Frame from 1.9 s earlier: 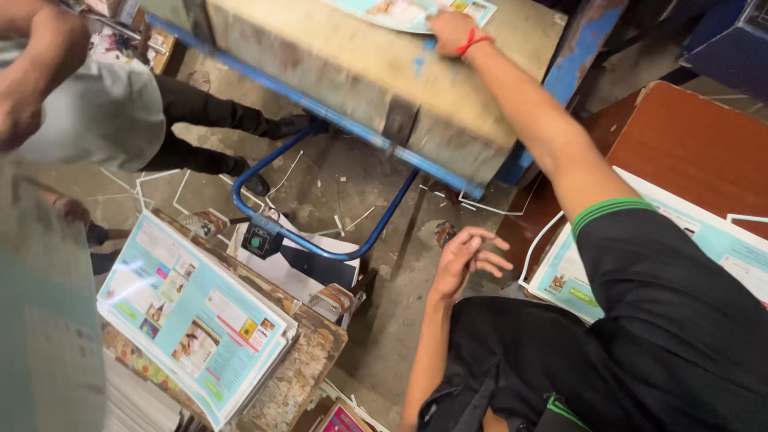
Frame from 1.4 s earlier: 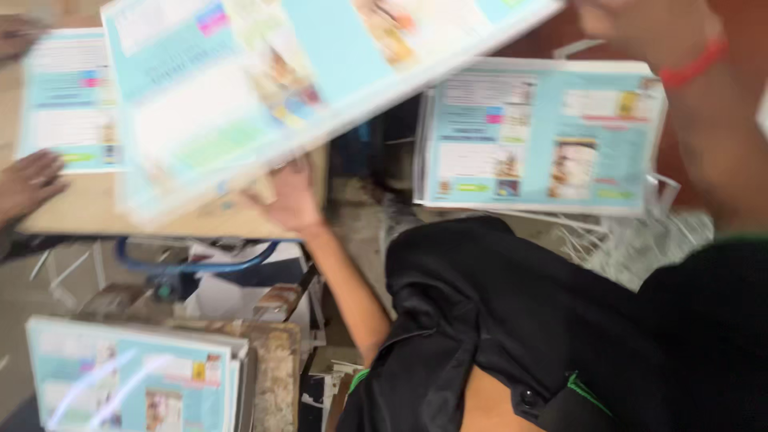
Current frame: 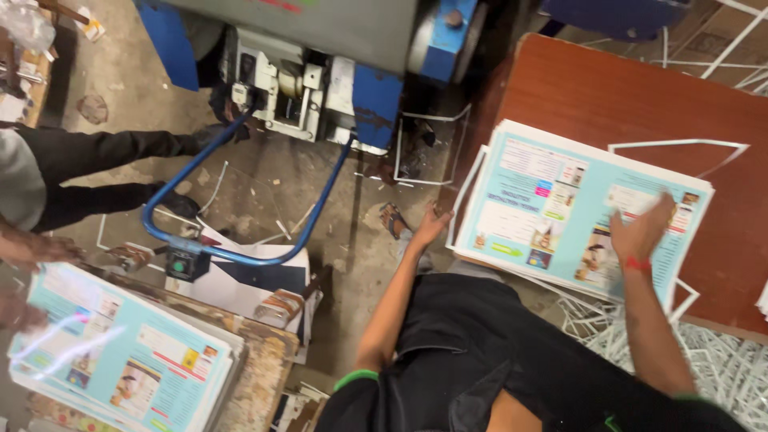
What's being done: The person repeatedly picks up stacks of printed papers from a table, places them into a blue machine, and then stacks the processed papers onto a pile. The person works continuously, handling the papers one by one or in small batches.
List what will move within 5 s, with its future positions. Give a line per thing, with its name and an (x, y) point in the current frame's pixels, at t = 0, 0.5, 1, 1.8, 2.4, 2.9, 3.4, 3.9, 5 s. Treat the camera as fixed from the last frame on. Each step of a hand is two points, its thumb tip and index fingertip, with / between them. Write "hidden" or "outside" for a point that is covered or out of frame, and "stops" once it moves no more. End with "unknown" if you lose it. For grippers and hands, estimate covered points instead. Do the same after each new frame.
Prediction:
light blue printed sheet: hidden hidden (351, 60) (598, 207) (584, 208) (584, 208) (584, 208) hidden hidden
light blue printed sheet: (120, 354) (120, 354) (120, 354) hidden hidden hidden (343, 84) (603, 202) (575, 199)
left hand: (453, 207)/(437, 191) (364, 189)/(382, 178) (334, 160)/(359, 140) (486, 187)/(454, 174) (446, 195)/(445, 191) (388, 168)/(403, 162) (344, 163)/(357, 142) (493, 196)/(481, 170) (378, 213)/(384, 214)

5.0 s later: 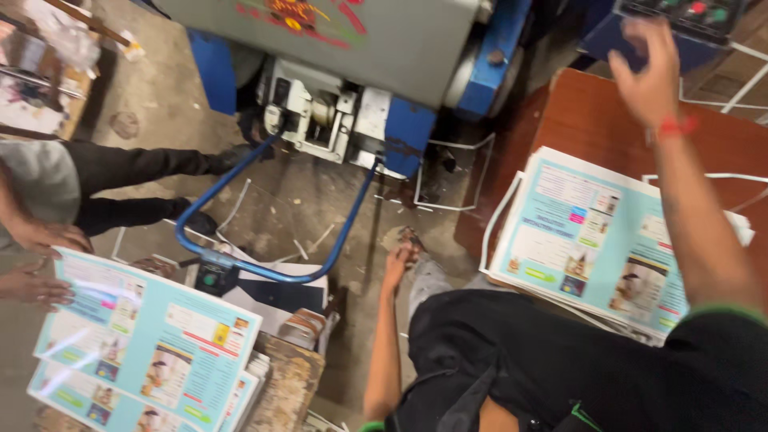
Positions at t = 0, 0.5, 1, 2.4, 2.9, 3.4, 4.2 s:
light blue printed sheet: hidden (337, 13) hidden (617, 233) (617, 233) (617, 233) hidden
light blue printed sheet: (150, 336) (150, 336) (150, 336) hidden hidden (446, 68) (625, 240)
left hand: (410, 242)/(415, 243) (439, 220)/(440, 237) (370, 203)/(401, 184) (445, 223)/(452, 228) (410, 226)/(422, 227) (350, 205)/(381, 171) (513, 231)/(486, 211)
right hand: (631, 91)/(643, 69) (391, 37)/(379, 26) unknown

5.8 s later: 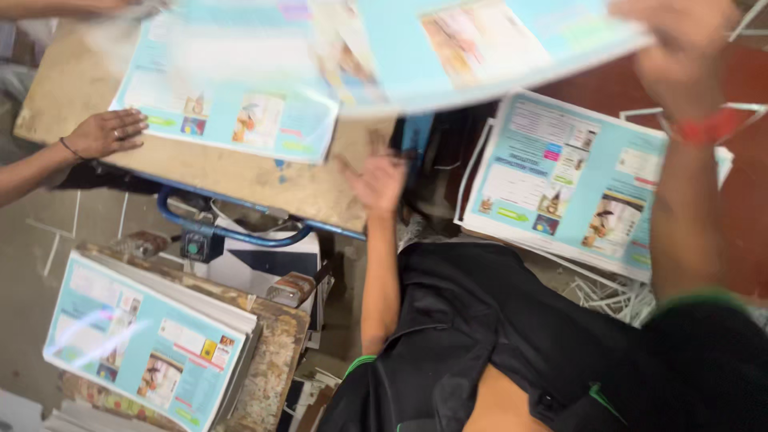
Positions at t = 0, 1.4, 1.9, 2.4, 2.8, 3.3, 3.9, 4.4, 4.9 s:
light blue printed sheet: (226, 102) hidden outside outside (619, 135) (609, 185) (575, 171) stops
left hand: (341, 154)/(379, 129) (418, 181)/(425, 179) (404, 184)/(416, 169) (313, 150)/(350, 119) (457, 174)/(456, 161) (471, 173)/(447, 180) (439, 194)/(436, 189) (389, 193)/(407, 181) (350, 170)/(381, 144)

